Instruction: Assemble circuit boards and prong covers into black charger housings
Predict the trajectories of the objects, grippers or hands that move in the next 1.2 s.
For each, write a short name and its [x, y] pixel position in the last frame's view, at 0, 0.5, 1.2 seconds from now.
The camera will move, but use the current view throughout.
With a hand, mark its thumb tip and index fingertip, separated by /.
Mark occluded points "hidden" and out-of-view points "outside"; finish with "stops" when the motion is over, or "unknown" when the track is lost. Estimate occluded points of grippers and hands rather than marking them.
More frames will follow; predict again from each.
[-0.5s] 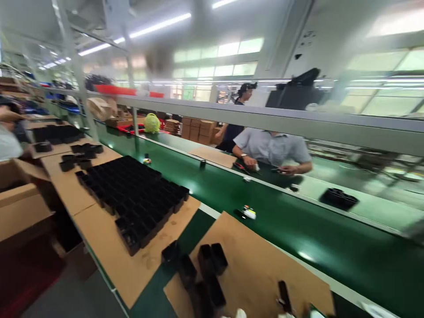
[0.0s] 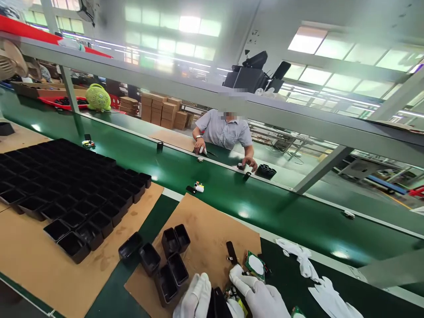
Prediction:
black charger housing: [217, 305] [217, 305] [199, 308]
black charger housing: [166, 284] [166, 284] [163, 294]

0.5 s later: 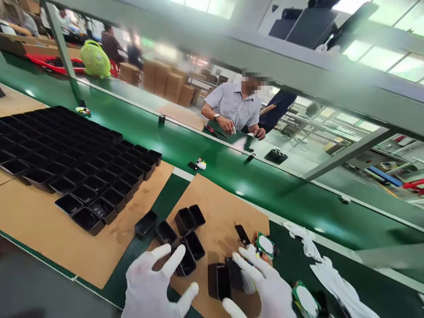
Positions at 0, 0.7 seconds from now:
black charger housing: [219, 280] [207, 277]
black charger housing: [185, 261] [182, 272]
right hand: [228, 295]/[231, 255] [205, 289]/[207, 253]

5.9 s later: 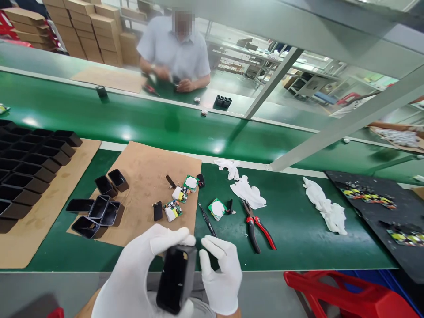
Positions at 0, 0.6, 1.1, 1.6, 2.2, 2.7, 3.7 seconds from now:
black charger housing: [176, 278] [171, 241] [175, 242] [163, 221] [145, 192] [157, 164] [159, 174]
green circuit board with prong cover: [217, 209] [217, 209] [195, 210] [202, 206] [200, 197] stops
green circuit board with prong cover: [191, 183] [191, 183] [191, 183] [191, 183] [191, 183] [197, 183] [181, 183]
left hand: [173, 286]/[184, 232] [170, 250]/[178, 222] [181, 253]/[183, 223] unknown
right hand: [208, 245]/[206, 238] [217, 211]/[223, 203] [206, 214]/[215, 232] [201, 213]/[197, 197] [201, 192]/[196, 183] [200, 194]/[192, 176] [190, 161]/[190, 184]

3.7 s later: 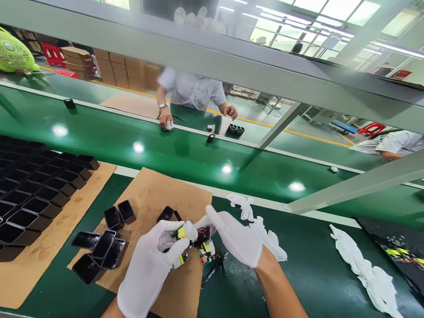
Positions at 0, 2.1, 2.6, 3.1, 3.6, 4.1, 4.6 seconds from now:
green circuit board with prong cover: [188, 233] [178, 246] [176, 240] [179, 240] [190, 242] [183, 250] [184, 241]
right hand: [200, 211]/[197, 238] [182, 277]/[197, 237] [157, 280]/[192, 243] [162, 273]/[189, 237] [188, 250]/[191, 239] [193, 268]/[186, 233] unknown

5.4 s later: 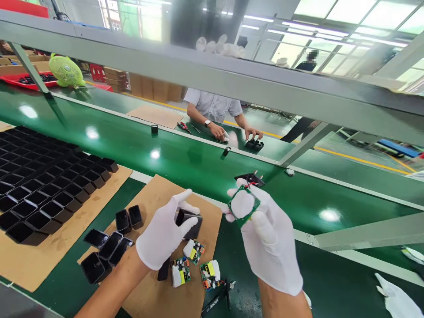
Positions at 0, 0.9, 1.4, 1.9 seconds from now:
black charger housing: [189, 223] [266, 223] [238, 216] [240, 220]
green circuit board with prong cover: [242, 204] [280, 219] [305, 229] [291, 225]
left hand: [190, 216]/[189, 192] [288, 202]/[285, 185] [223, 223]/[246, 184] [224, 226]/[249, 192]

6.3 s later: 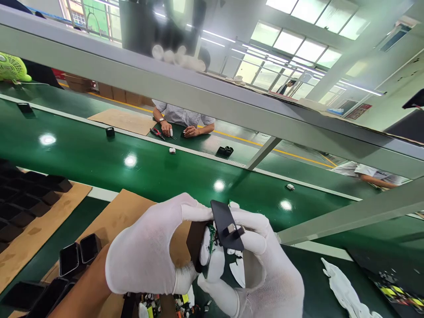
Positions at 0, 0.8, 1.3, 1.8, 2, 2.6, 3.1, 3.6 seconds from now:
black charger housing: [197, 243] [201, 239] [200, 241] outside hidden hidden hidden hidden
left hand: [189, 260]/[222, 223] [201, 253]/[218, 215] [194, 246]/[223, 220] outside/[139, 305] unknown
right hand: [200, 258]/[215, 242] [193, 248]/[210, 215] [233, 236]/[232, 245] unknown

